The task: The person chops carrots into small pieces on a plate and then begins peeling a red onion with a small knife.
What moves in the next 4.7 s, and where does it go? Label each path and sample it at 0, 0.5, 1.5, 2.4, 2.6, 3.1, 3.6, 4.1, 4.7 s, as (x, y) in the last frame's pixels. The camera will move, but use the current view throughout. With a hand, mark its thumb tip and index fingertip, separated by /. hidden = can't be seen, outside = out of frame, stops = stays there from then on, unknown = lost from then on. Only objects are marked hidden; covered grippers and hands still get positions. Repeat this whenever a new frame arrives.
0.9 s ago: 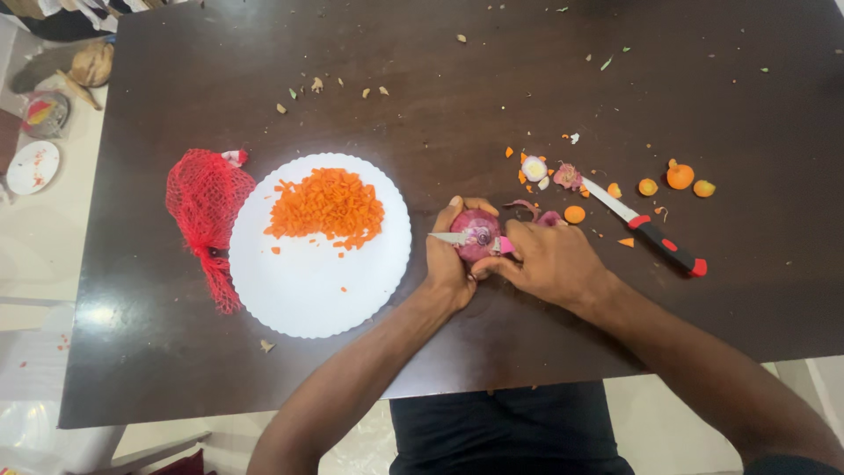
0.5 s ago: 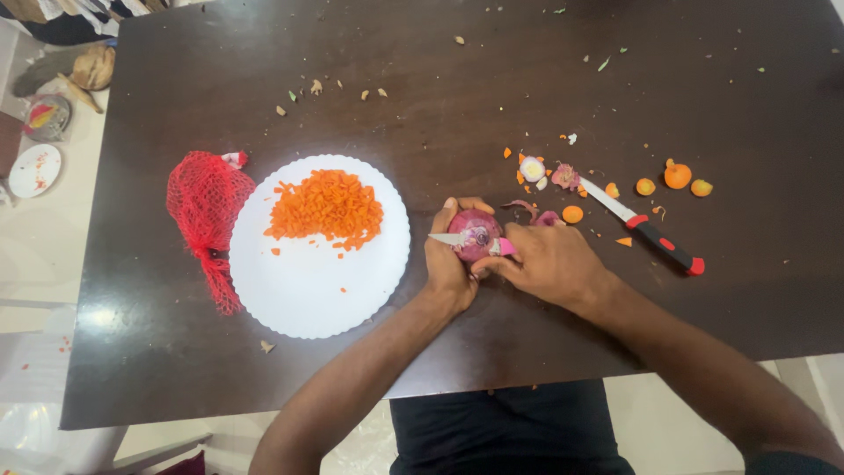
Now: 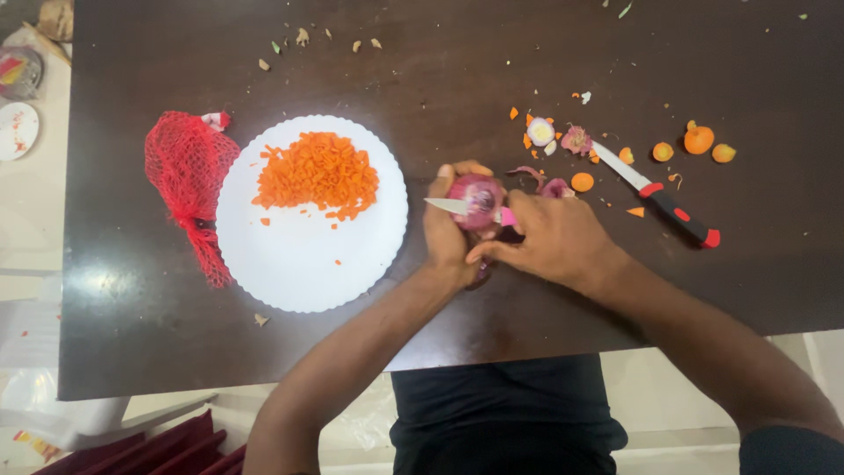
red onion: (473, 202) (472, 196) (466, 166) (502, 196) (492, 189) (484, 169) (481, 170) (495, 177) (502, 185)
small pink-handled knife: (488, 212) (484, 210) (570, 132) (582, 120) (595, 105) (564, 129) (559, 132) (569, 129) (576, 113)
onion end slice: hidden (465, 193) (543, 215) stops
left hand: (440, 167)/(477, 172) (438, 163)/(472, 168) (485, 179)/(443, 142) (531, 221)/(498, 168) (520, 217)/(478, 162) (508, 199)/(460, 142) (510, 199)/(458, 146) (514, 206)/(469, 142) (519, 220)/(484, 147)
right hand: (477, 260)/(516, 216) (474, 256)/(511, 220) (593, 139)/(598, 122) (542, 162)/(534, 159) (552, 150)/(546, 148) (532, 189)/(528, 153) (533, 163)/(525, 161) (536, 169)/(531, 140) (553, 141)/(551, 142)

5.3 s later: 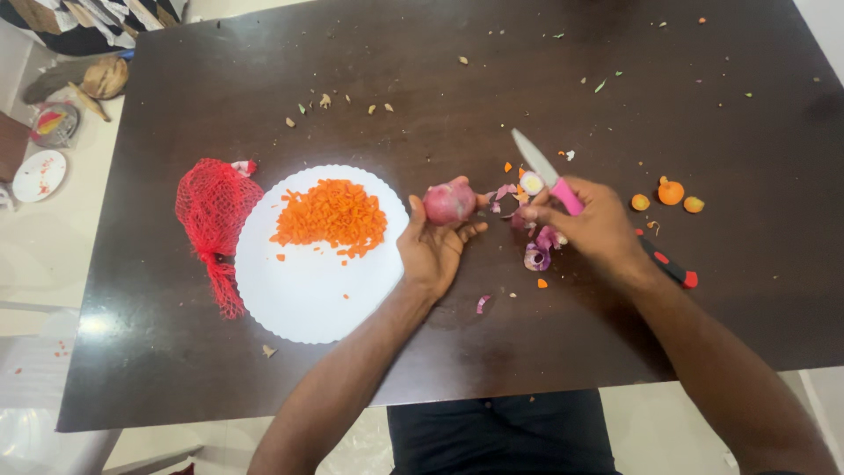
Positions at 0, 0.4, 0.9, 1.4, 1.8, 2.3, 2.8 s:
red onion: (450, 203) (495, 227) (496, 215) (498, 207) (501, 268) (415, 387) (371, 465)
small pink-handled knife: (551, 179) (549, 203) (534, 197) (537, 184) (544, 182) (456, 370) (549, 224)
dark red outer onion layer: hidden hidden hidden hidden (489, 222) (475, 197) (490, 219)
left hand: (409, 195)/(461, 181) (467, 218)/(492, 194) (469, 212)/(476, 194) (475, 217)/(467, 196) (481, 224)/(478, 203) (464, 210)/(457, 193) (453, 314)/(434, 263)
right hand: (533, 213)/(534, 213) (517, 243)/(515, 192) (507, 241)/(510, 193) (527, 219)/(515, 185) (511, 233)/(507, 198) (465, 394)/(435, 357) (507, 250)/(517, 227)

